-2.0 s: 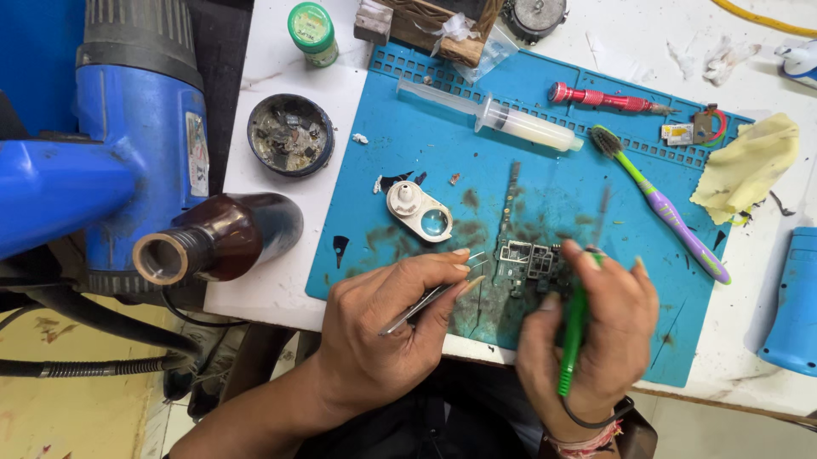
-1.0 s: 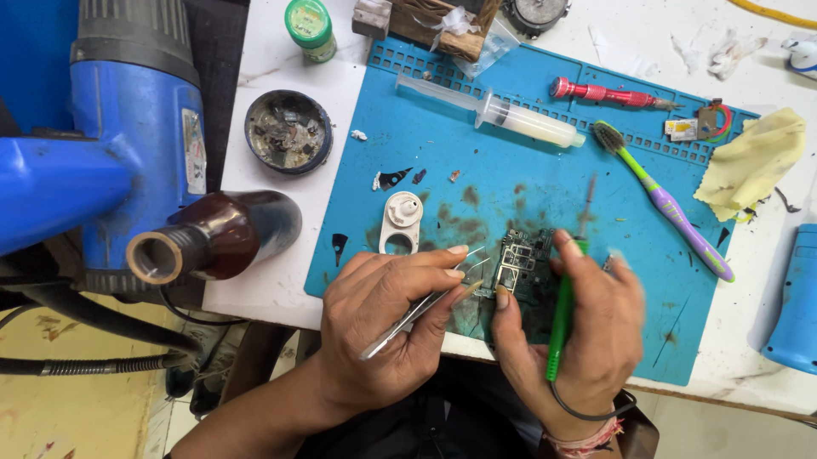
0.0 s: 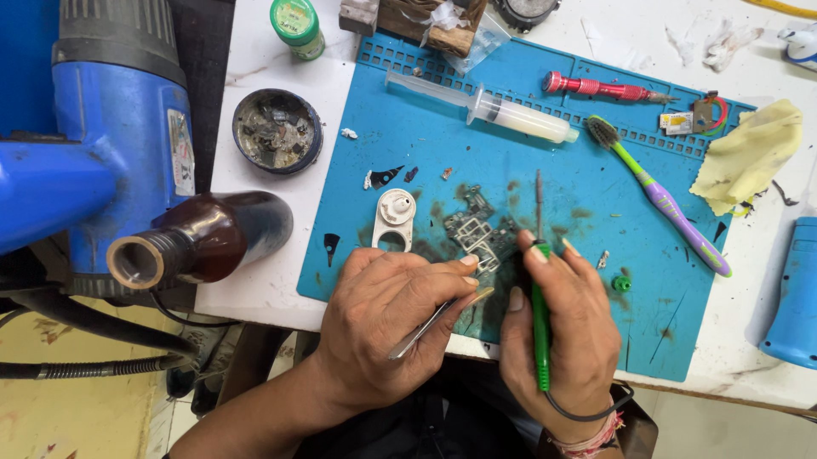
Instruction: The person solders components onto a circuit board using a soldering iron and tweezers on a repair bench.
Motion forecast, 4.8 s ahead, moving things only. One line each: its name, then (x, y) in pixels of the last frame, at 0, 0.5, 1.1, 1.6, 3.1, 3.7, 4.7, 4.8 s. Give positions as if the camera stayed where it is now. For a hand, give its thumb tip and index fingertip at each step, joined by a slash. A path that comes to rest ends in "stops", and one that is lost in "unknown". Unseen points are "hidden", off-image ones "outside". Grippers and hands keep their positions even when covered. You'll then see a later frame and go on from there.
green soldering iron: (539, 288) (562, 317) (565, 342) (566, 339) (637, 329) (639, 329) (627, 332) (630, 332)
metal tweezers: (434, 317) (432, 315) (437, 315) (436, 315) (531, 223) (535, 160) (514, 138) (514, 145)
left hand: (471, 297)/(465, 283) (463, 295)/(465, 283) (465, 296)/(467, 284) (466, 297)/(466, 283) (554, 210)/(568, 190) (571, 161)/(583, 144) (559, 154)/(565, 140) (562, 167)/(563, 149)
right hand: (522, 290)/(532, 249) (549, 305)/(571, 297) (546, 318)/(564, 312) (545, 313)/(565, 307) (628, 338)/(644, 306) (627, 338)/(643, 309) (613, 333)/(627, 309) (618, 334)/(633, 311)

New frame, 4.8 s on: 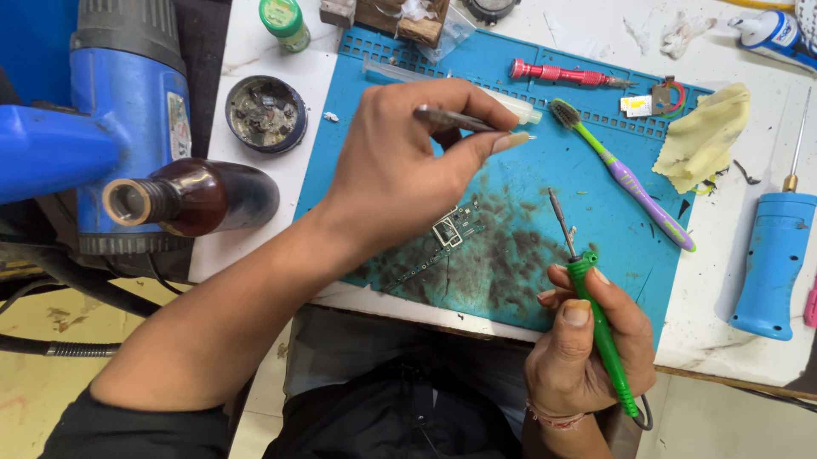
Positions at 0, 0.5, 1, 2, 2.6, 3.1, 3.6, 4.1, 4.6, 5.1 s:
green soldering iron: (591, 300) (549, 310) (537, 312) stops
metal tweezers: (466, 122) (407, 245) (416, 255) stops
left hand: (508, 140)/(509, 125) (428, 247)/(432, 231) (434, 252)/(438, 231) stops
right hand: (579, 301)/(594, 281) (541, 292)/(551, 285) (523, 295)/(537, 284) (520, 292)/(533, 282) (523, 294)/(535, 283) (520, 292)/(533, 283) (524, 295)/(538, 283) (517, 292)/(530, 283) (521, 295)/(536, 283) (522, 295)/(537, 289)

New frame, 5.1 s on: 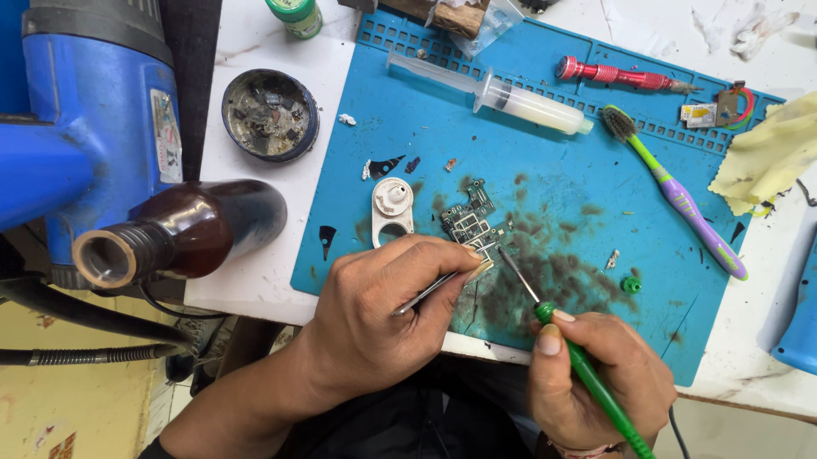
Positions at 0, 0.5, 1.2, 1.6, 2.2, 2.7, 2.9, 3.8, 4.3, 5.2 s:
green soldering iron: (568, 344) (591, 321) (525, 299) (548, 298) (558, 359) (550, 355) stops
metal tweezers: (438, 282) (435, 279) (402, 272) (405, 275) (424, 279) stops
phone circuit board: (470, 227) (470, 227) (468, 244) (506, 237) (501, 229) stops
white magnifier loupe: (393, 213) (393, 213) (385, 194) (377, 161) stops
left hand: (462, 276)/(467, 257) (463, 273)/(465, 253) (444, 263)/(440, 239) (450, 263)/(439, 247) (456, 282)/(453, 281) stops
right hand: (555, 322)/(572, 315) (561, 300)/(575, 271) (491, 293)/(506, 264) (487, 284)/(536, 261) (542, 325)/(563, 325) (534, 322)/(549, 324) stops

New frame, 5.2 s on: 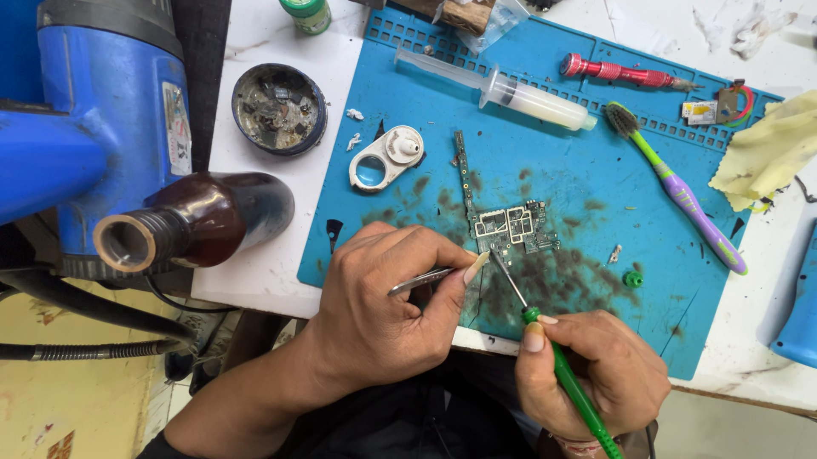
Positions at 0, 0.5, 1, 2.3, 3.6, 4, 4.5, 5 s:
green soldering iron: (553, 348) (552, 344) (553, 347) (553, 344) (553, 343) (570, 351) (564, 332) (572, 345)
left hand: (465, 276)/(462, 275) (464, 274)/(461, 273) (464, 274)/(461, 273) (465, 276)/(461, 273) (464, 274)/(461, 273) (461, 275)/(460, 272) (461, 278)/(458, 270) (481, 282)/(469, 270)
right hand: (539, 319)/(554, 318) (536, 319)/(550, 318) (538, 319)/(553, 319) (536, 317)/(551, 317) (537, 316)/(553, 316) (558, 323)/(572, 318) (553, 304)/(571, 297) (555, 323)/(584, 312)

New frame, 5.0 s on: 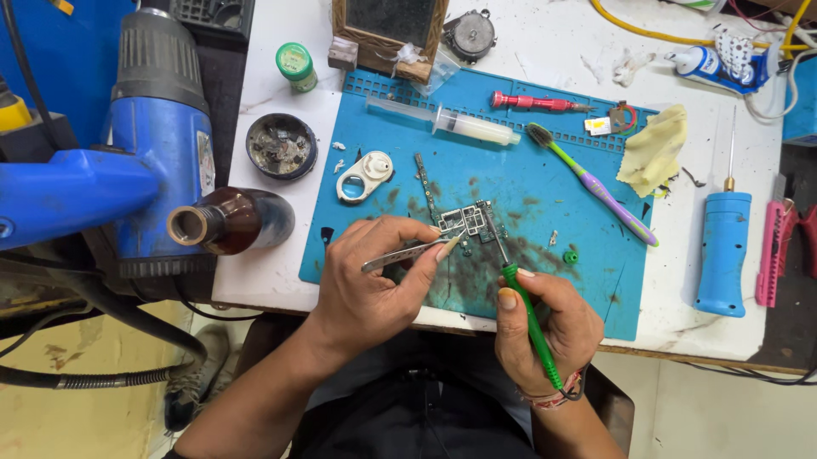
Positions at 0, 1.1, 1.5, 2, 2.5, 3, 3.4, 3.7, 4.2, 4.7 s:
green soldering iron: (523, 301) (539, 292) (533, 332) (603, 334) (599, 326) (595, 325) (561, 321) (518, 303) (510, 309) (508, 312)
left hand: (441, 249)/(431, 239) (435, 251)/(433, 232) (423, 239)/(422, 225) (425, 235)/(426, 226) (429, 241)/(427, 237) stops
right hand: (509, 286)/(528, 272) (505, 280)/(531, 257) (520, 315)/(523, 286) (595, 319)/(616, 321) (591, 300)/(600, 311) (584, 300)/(592, 309) (555, 303)/(565, 301) (506, 285)/(521, 278) (495, 289)/(510, 286) (493, 290)/(506, 290)

